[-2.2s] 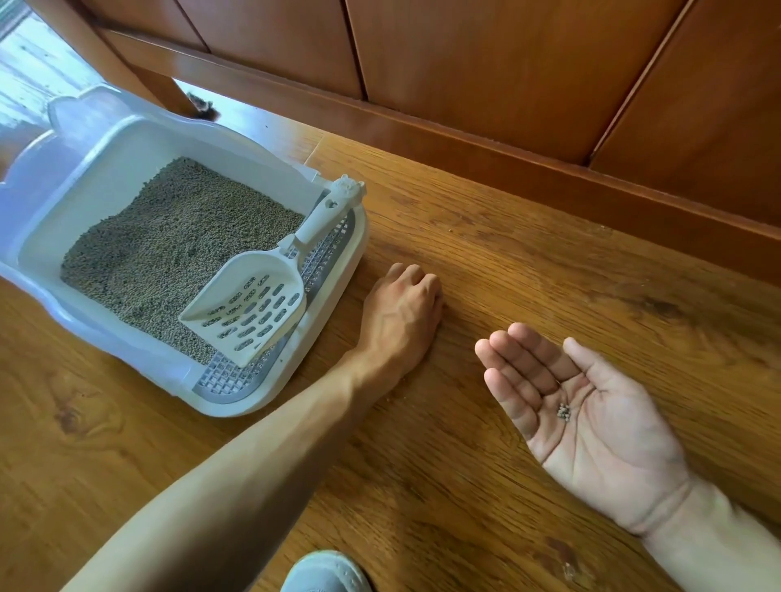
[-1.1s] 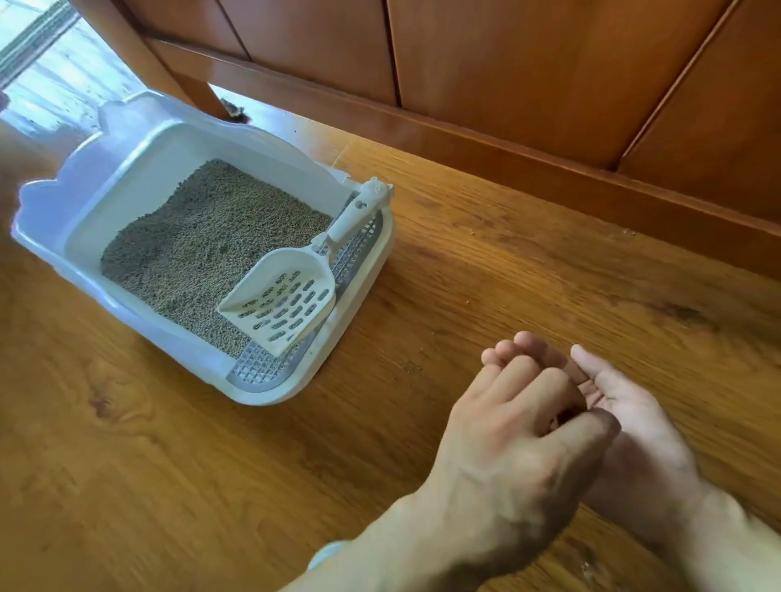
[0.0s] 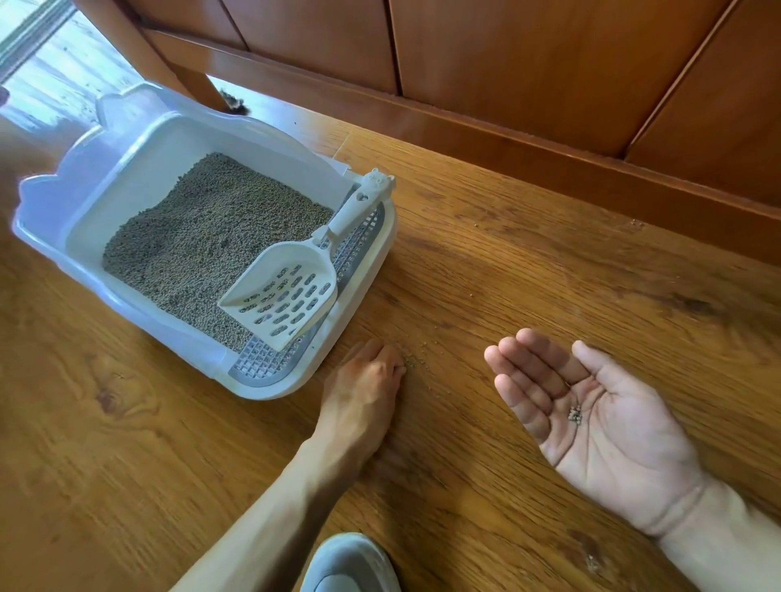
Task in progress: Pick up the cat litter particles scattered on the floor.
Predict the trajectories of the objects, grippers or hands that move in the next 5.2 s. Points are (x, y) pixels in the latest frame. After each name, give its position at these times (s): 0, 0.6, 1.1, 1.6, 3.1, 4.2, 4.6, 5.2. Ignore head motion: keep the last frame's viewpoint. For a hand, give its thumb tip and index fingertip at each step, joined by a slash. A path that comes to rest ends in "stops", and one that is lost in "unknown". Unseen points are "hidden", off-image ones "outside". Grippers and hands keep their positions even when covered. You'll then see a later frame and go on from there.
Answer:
small bunch of gray cat litter particles: (575, 415) (574, 418) (573, 414) (575, 420) (567, 427) (567, 430) (569, 427) (571, 424)
left hand: (402, 363)/(399, 369) (560, 388)/(550, 388) (425, 380)/(422, 380) (398, 374)/(395, 366) (415, 369)/(407, 341) (429, 341)/(434, 345) unknown
right hand: (555, 350)/(481, 341) (562, 355)/(496, 349) (555, 349)/(483, 343) (556, 350)/(480, 347) (554, 363)/(481, 356) (554, 365)/(486, 363) (591, 360)/(519, 388) (573, 352)/(501, 343)

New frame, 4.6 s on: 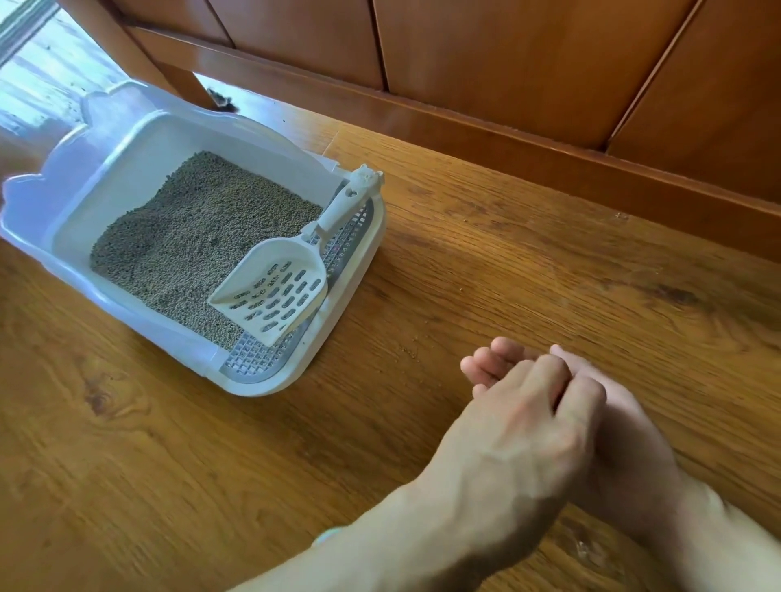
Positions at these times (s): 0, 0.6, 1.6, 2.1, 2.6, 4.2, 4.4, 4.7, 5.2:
right hand: (575, 348)/(507, 378) (560, 342)/(490, 335) (547, 354)/(479, 352) unknown

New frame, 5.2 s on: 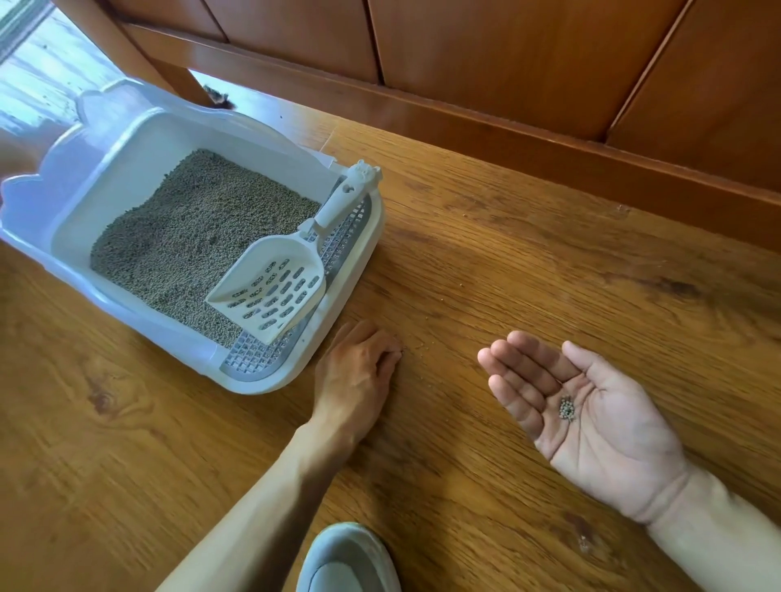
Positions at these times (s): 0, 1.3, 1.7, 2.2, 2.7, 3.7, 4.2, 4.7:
left hand: (396, 349)/(396, 354) (411, 387)/(405, 379) (402, 375)/(399, 378) (400, 369)/(397, 369) (420, 373)/(415, 376) (439, 374)/(432, 377) (550, 366)/(539, 365) (499, 376)/(493, 380)
right hand: (545, 355)/(482, 352) (542, 349)/(474, 343) (543, 347)/(475, 342) (542, 351)/(475, 347) (543, 352)/(481, 350) (555, 359)/(501, 354) (561, 332)/(501, 354) (578, 342)/(520, 338)

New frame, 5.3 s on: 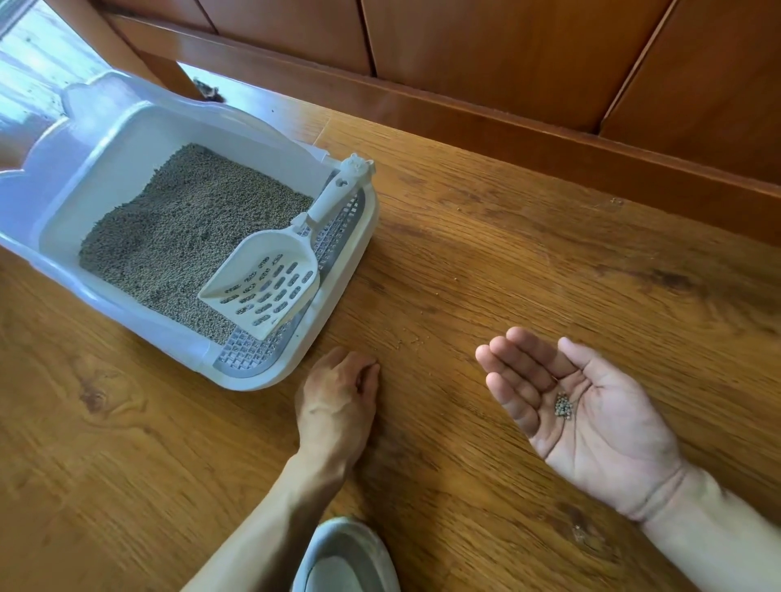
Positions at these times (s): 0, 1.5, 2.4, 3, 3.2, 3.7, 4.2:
left hand: (374, 365)/(376, 365) (554, 375)/(559, 373) (417, 330)/(416, 337) (418, 326)/(413, 329) (423, 329)/(418, 335) (560, 346)/(548, 353) (471, 297)/(470, 300)
right hand: (542, 346)/(473, 339) (558, 338)/(493, 330) (544, 340)/(478, 335) (549, 344)/(482, 338) (542, 352)/(476, 347) (562, 333)/(506, 342) (576, 328)/(506, 327)

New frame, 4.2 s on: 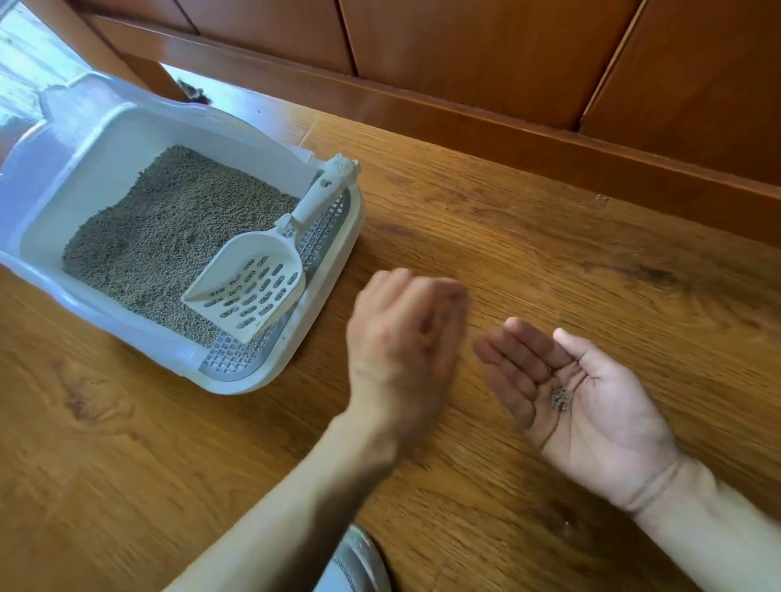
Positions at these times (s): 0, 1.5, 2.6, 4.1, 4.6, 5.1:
left hand: (455, 296)/(454, 299) (492, 362)/(491, 363) (384, 329)/(380, 334) (392, 337)/(390, 333) (384, 325)/(381, 331) (390, 339)/(388, 331)
right hand: (561, 325)/(492, 325) (548, 329)/(490, 325) (535, 350)/(467, 345) (531, 344)/(463, 338) (532, 344)/(466, 339) (533, 350)/(465, 345)

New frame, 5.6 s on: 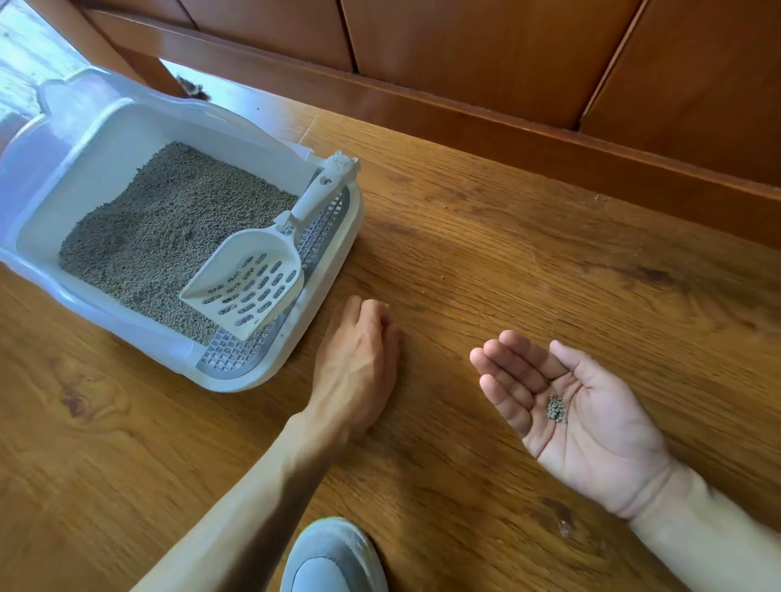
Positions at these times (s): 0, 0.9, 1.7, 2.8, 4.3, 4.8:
left hand: (389, 319)/(385, 325) (395, 344)/(397, 337) (440, 321)/(434, 326) (409, 355)/(404, 347) (373, 321)/(375, 310) (374, 310)/(377, 318)
right hand: (547, 351)/(486, 345) (541, 350)/(471, 343) (538, 347)/(486, 344) (530, 346)/(469, 342) (536, 351)/(468, 344) (529, 346)/(465, 342)

